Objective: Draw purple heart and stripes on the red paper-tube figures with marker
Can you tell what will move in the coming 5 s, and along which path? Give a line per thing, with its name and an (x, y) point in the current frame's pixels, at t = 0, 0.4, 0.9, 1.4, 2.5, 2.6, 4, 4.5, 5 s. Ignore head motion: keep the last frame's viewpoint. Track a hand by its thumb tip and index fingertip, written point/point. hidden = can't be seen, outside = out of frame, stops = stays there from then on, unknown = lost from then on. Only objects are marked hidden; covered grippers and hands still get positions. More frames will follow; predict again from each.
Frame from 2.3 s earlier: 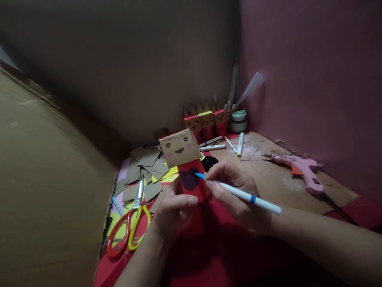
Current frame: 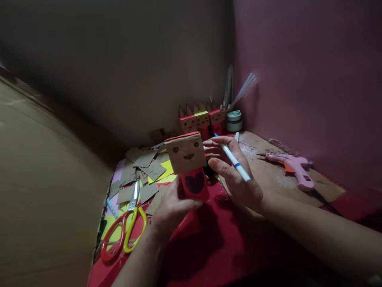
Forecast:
red paper-tube animal figure with cardboard box head: (189, 165) (183, 157) (185, 152) (187, 150) (189, 157) (186, 158) (187, 145) (197, 152) (214, 159)
white marker with blue tip and band: (233, 159) (228, 159) (230, 150) (231, 149) (235, 147) (236, 147) (237, 143) (243, 135) (253, 135)
left hand: (206, 201)/(202, 175) (206, 190)/(195, 171) (207, 185)/(192, 168) (206, 186)/(196, 166) (206, 197)/(202, 176) (203, 197)/(200, 177) (204, 187)/(198, 168) (184, 167)/(185, 169) (210, 180)/(195, 157)
right hand: (208, 160)/(214, 144) (199, 167)/(211, 139) (205, 157)/(213, 134) (206, 153)/(214, 133) (217, 145)/(217, 132) (218, 143)/(217, 132) (216, 146)/(214, 126) (226, 136)/(210, 130) (236, 140)/(224, 131)

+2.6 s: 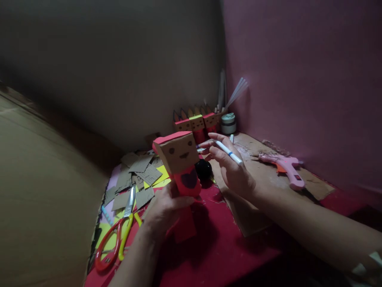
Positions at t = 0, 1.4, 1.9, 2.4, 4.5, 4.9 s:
red paper-tube animal figure with cardboard box head: (180, 163) (181, 150) (190, 157) (207, 163) hidden hidden
white marker with blue tip and band: (227, 151) (228, 147) (234, 139) (244, 139) (269, 139) (272, 155)
left hand: (196, 201)/(194, 180) (199, 191)/(193, 172) (177, 172)/(179, 174) (202, 184)/(189, 161) unknown
right hand: (209, 148)/(209, 137) (207, 150)/(206, 130) (217, 140)/(202, 134) (228, 144)/(217, 134) (258, 125)/(241, 124) (248, 140)/(244, 136)

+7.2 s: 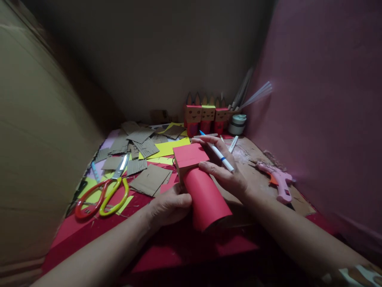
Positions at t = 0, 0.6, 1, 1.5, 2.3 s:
white marker with blue tip and band: (217, 151) (229, 177) (225, 174) (258, 196) (247, 212)
left hand: (195, 198)/(210, 180) (189, 191)/(210, 181) (191, 190)/(205, 180) (188, 192)/(204, 187) (189, 190)/(210, 187)
right hand: (198, 166)/(199, 139) (199, 195)/(204, 156) (197, 195)/(198, 154) (237, 187)/(219, 171) (215, 207)/(199, 198)

